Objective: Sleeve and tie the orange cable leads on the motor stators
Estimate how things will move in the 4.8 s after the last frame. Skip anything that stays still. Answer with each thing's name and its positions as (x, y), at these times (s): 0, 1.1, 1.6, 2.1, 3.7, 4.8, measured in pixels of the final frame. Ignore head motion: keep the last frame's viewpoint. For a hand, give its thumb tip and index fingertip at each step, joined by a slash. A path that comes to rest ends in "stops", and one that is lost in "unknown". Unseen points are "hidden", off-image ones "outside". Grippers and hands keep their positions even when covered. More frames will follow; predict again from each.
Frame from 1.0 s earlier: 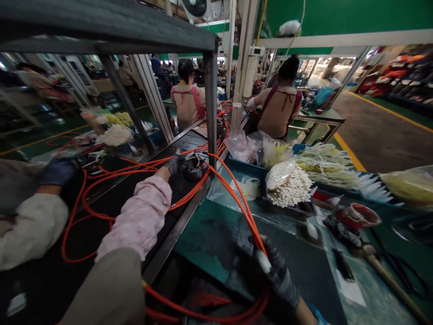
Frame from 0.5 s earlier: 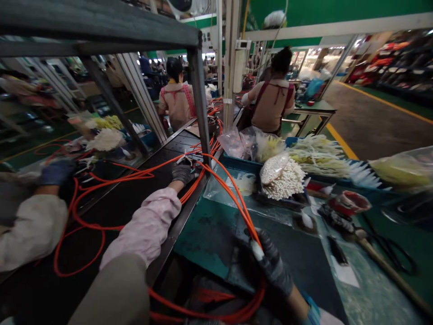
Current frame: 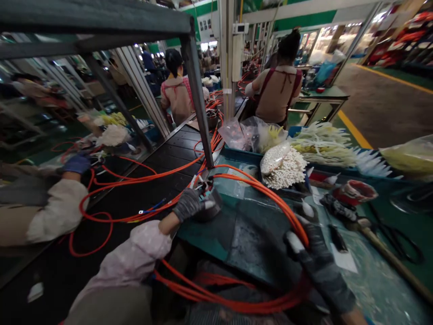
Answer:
motor stator with orange cable leads: (205, 199) (224, 220) (224, 220) (218, 216) (224, 218) (224, 218)
left hand: (214, 201)/(209, 189) (215, 216)/(222, 225) (212, 231)/(216, 225) (225, 235)/(223, 231) outside outside
right hand: (290, 234)/(290, 215) (236, 228)/(228, 226) (234, 234)/(229, 228) (221, 224)/(218, 222) outside outside

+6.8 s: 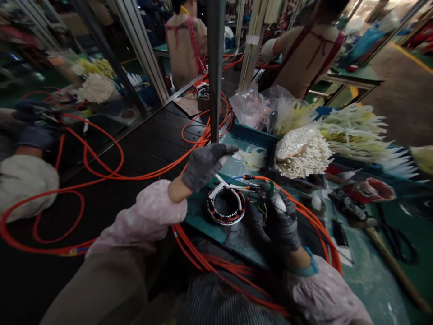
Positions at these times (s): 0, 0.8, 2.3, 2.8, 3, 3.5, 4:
motor stator with orange cable leads: (226, 205) (229, 206) (226, 217) (229, 221) (230, 221) (230, 224) (237, 228)
left hand: (228, 156)/(233, 151) (231, 225)/(234, 205) unknown
right hand: (269, 193)/(260, 185) (274, 185)/(268, 183) (223, 239)/(216, 228) (225, 242)/(219, 233) (226, 242)/(218, 236) (236, 250)/(224, 250) (239, 231)/(250, 202)

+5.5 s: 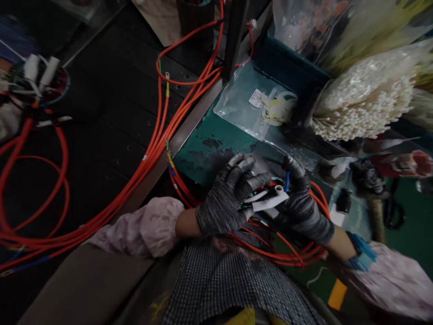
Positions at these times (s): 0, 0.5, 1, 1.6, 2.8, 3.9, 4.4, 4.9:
motor stator with orange cable leads: (260, 188) (261, 186) (246, 162) (246, 158) stops
green circuit board with thin orange cable: hidden hidden (230, 167) hidden (247, 173) stops
white zip tie: hidden hidden hidden hidden hidden hidden (429, 146) (267, 192)
left hand: (255, 205)/(268, 178) (254, 202)/(267, 175) (245, 180)/(249, 136) (249, 184)/(246, 173) (241, 179)/(248, 182) (253, 178)/(245, 178) stops
right hand: (262, 202)/(270, 176) (256, 202)/(258, 178) unknown

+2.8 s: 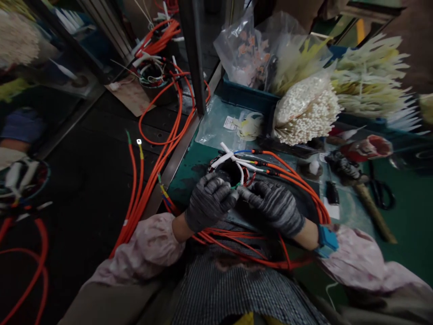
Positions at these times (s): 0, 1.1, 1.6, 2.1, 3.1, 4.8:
white zip tie: hidden hidden (344, 142) (250, 202) (236, 193) hidden
left hand: (229, 196)/(236, 196) (240, 192)/(233, 193) stops
right hand: (239, 191)/(245, 196) (297, 143)/(305, 140) (373, 147)/(392, 141) (280, 209)/(265, 220) (237, 177)/(238, 177) (222, 188)/(224, 189)

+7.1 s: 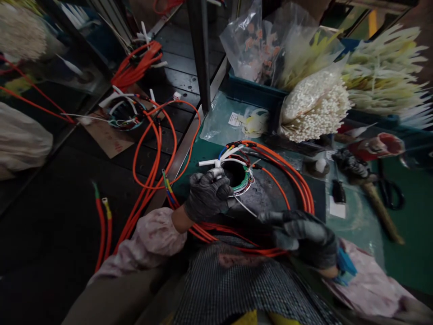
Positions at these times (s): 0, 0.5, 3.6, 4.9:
motor stator with orange cable leads: (233, 175) (233, 172) (238, 184) (266, 202)
green circuit board with thin orange cable: (241, 185) hidden (244, 198) hidden
white zip tie: hidden (234, 196) (235, 222) (265, 233)
left hand: (234, 197)/(226, 193) (232, 196)/(232, 189) (231, 183)/(230, 164) (273, 203)/(275, 176)

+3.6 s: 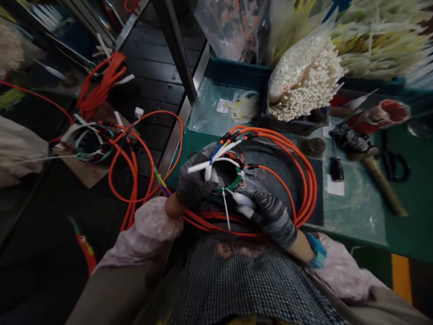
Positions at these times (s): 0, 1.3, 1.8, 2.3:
motor stator with orange cable leads: (227, 172) (254, 186) (263, 177) (262, 174)
green circuit board with thin orange cable: (233, 184) hidden (258, 184) (257, 183)
white zip tie: (226, 209) (254, 216) (267, 208) (268, 205)
left hand: (219, 171)/(217, 153) (260, 185)/(261, 159) (283, 163)/(270, 151) (279, 156)/(271, 149)
right hand: (239, 206)/(235, 191) (258, 197)/(259, 193) (269, 183)/(272, 179) (266, 184)/(268, 178)

